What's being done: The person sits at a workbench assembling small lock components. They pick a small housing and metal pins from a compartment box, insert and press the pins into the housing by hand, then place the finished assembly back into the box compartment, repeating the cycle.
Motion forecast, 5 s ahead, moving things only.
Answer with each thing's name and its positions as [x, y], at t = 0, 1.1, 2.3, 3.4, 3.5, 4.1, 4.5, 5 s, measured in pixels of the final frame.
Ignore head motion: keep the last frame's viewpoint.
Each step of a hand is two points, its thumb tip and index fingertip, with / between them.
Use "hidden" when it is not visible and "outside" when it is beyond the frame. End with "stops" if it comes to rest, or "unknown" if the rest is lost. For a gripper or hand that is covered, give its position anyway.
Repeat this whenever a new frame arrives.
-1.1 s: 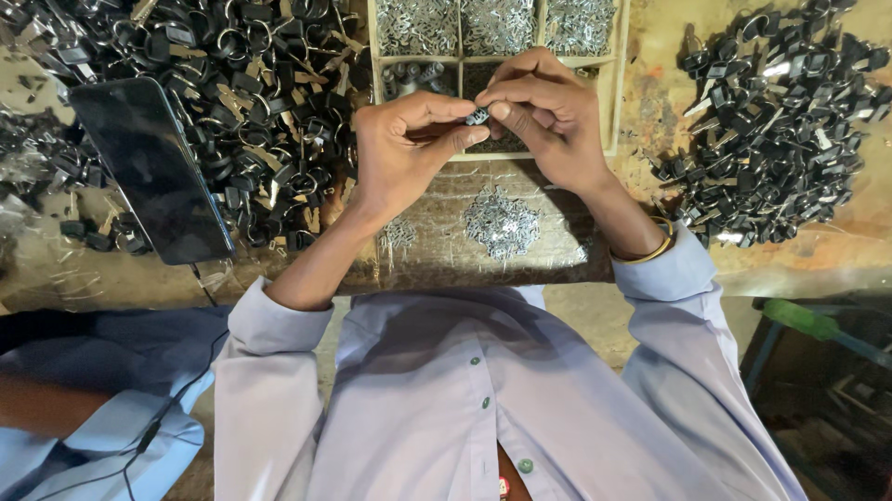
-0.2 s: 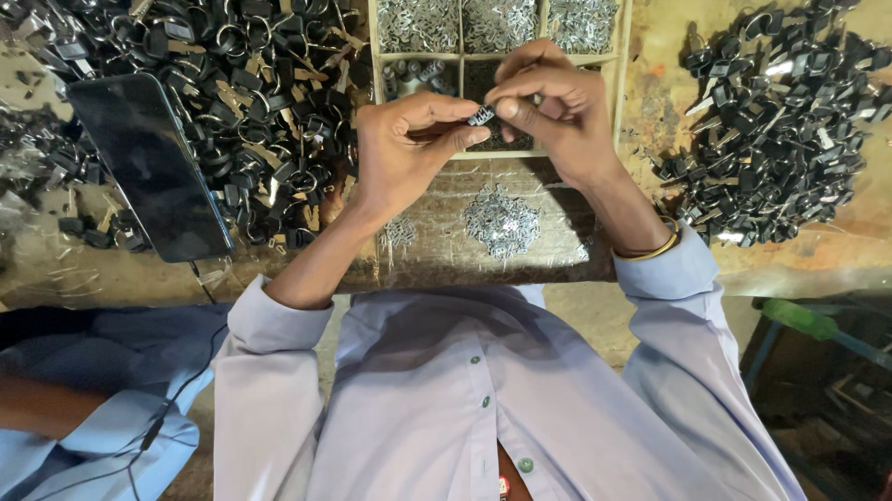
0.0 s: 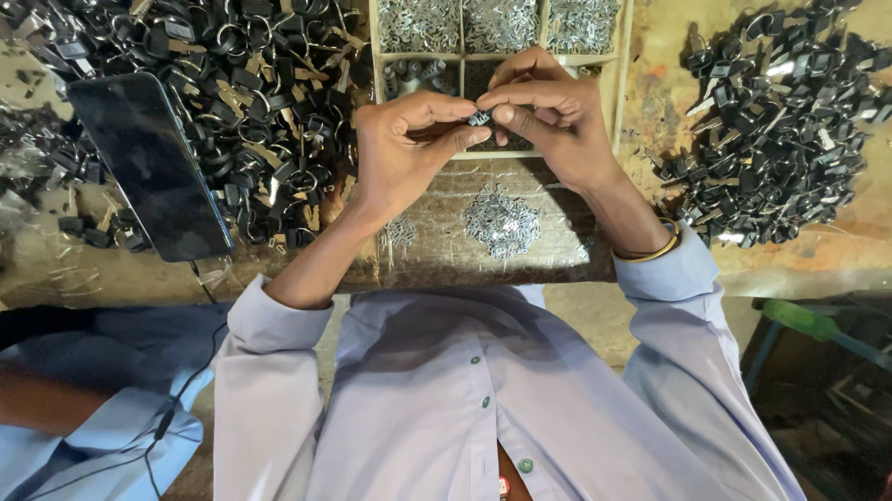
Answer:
right hand: [498, 113]/[484, 104] [516, 96]/[515, 87] [496, 116]/[501, 109] [494, 117]/[495, 106] [499, 111]/[501, 102] [512, 95]/[509, 86] [502, 114]/[496, 104] [496, 118]/[490, 109]

